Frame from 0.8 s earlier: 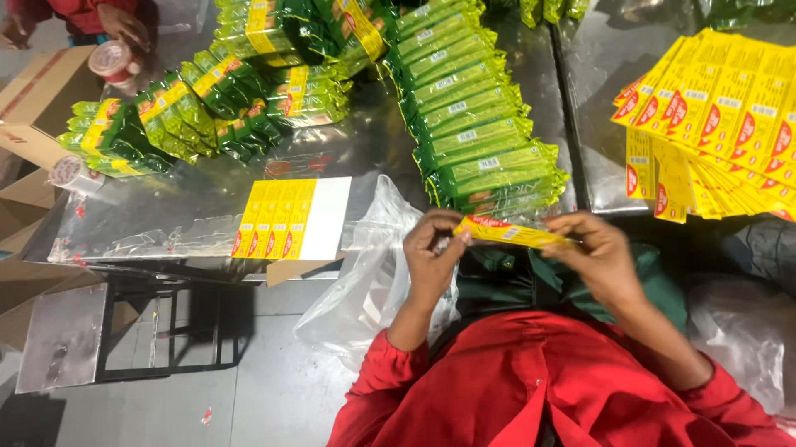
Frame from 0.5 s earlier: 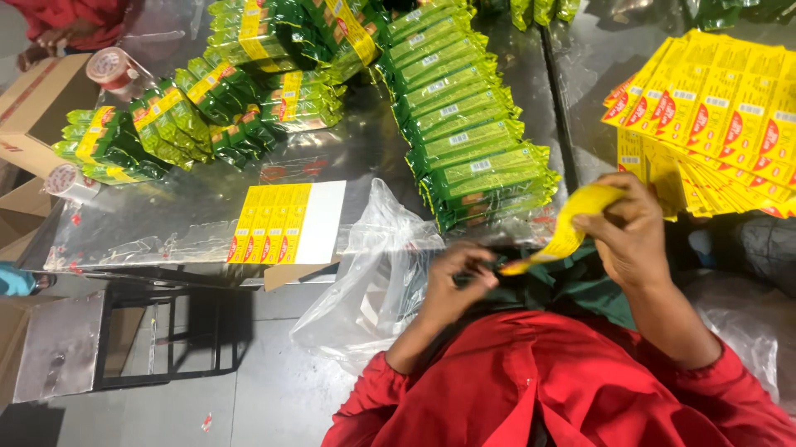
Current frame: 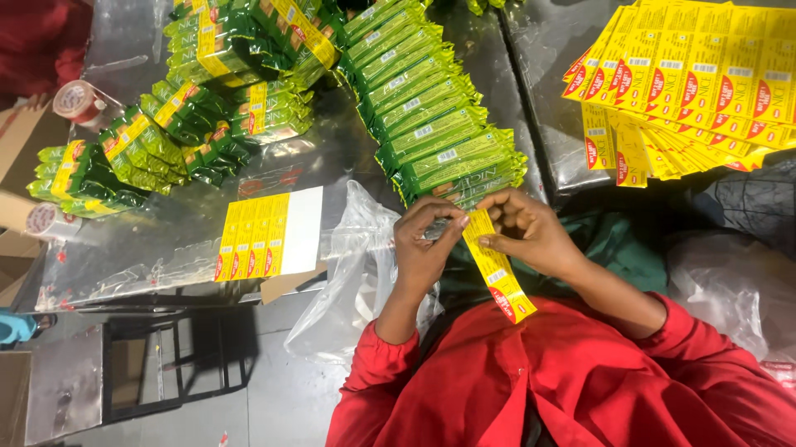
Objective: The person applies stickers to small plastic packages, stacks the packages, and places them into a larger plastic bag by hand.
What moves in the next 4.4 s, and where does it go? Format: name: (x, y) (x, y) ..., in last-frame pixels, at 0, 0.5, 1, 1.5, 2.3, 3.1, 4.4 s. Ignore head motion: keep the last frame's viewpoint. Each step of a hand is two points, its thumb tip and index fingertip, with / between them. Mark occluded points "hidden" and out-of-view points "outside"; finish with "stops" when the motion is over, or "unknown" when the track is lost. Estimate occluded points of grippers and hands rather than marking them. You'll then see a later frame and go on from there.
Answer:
yellow sticker strip: (496, 266) (474, 219) (470, 214) (471, 215) (462, 216) (426, 223) (162, 221)
bunch of green biscuit packets: (470, 186) (470, 186) (470, 186) (473, 176) (464, 188) (423, 202) (171, 223)
yellow sticker strip with white backing: (631, 154) (631, 154) (631, 154) (631, 154) (631, 154) (631, 154) (547, 144)
left hand: (464, 217)/(459, 211) (443, 164)/(437, 160) (434, 154)/(414, 120) (440, 209)/(453, 149) (458, 232)/(415, 178) (441, 242)/(396, 213) (457, 212)/(465, 197)
right hand: (486, 245)/(482, 214) (472, 220)/(476, 218) (470, 213)/(466, 210) (476, 222)/(475, 225) (500, 215)/(499, 183) (442, 274)/(442, 211) (556, 194)/(554, 181)

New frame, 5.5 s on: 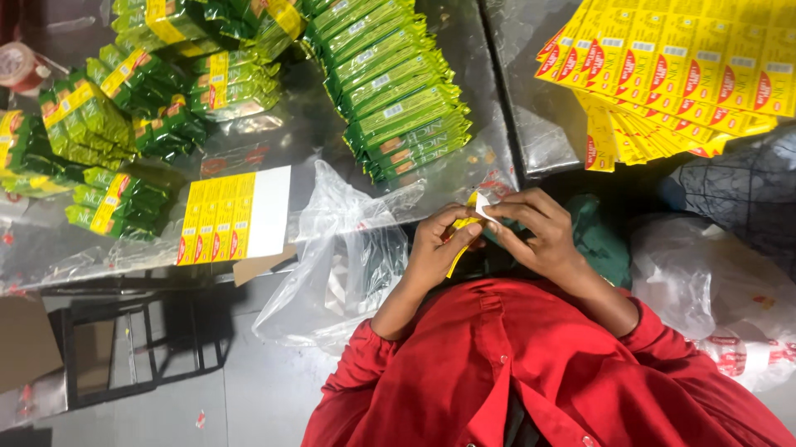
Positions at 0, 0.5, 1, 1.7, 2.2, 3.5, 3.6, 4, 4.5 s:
yellow sticker strip with white backing: (468, 231) (465, 229) (467, 234) (470, 238) (468, 240) (468, 237) (470, 239) (471, 236) (441, 229)
left hand: (475, 227)/(479, 217) (480, 237)/(479, 232) (480, 245)/(479, 238) (480, 246)/(485, 239) (483, 247)/(484, 245) (484, 245)/(480, 246) (484, 247)/(482, 243) (485, 246)/(479, 240) (384, 270)/(379, 261)
right hand: (493, 224)/(490, 208) (491, 246)/(485, 225) (487, 256)/(487, 230) (495, 253)/(490, 232) (498, 248)/(491, 234) (496, 244)/(492, 236) (497, 241)/(492, 235) (497, 233)/(497, 230) (512, 200)/(511, 200)

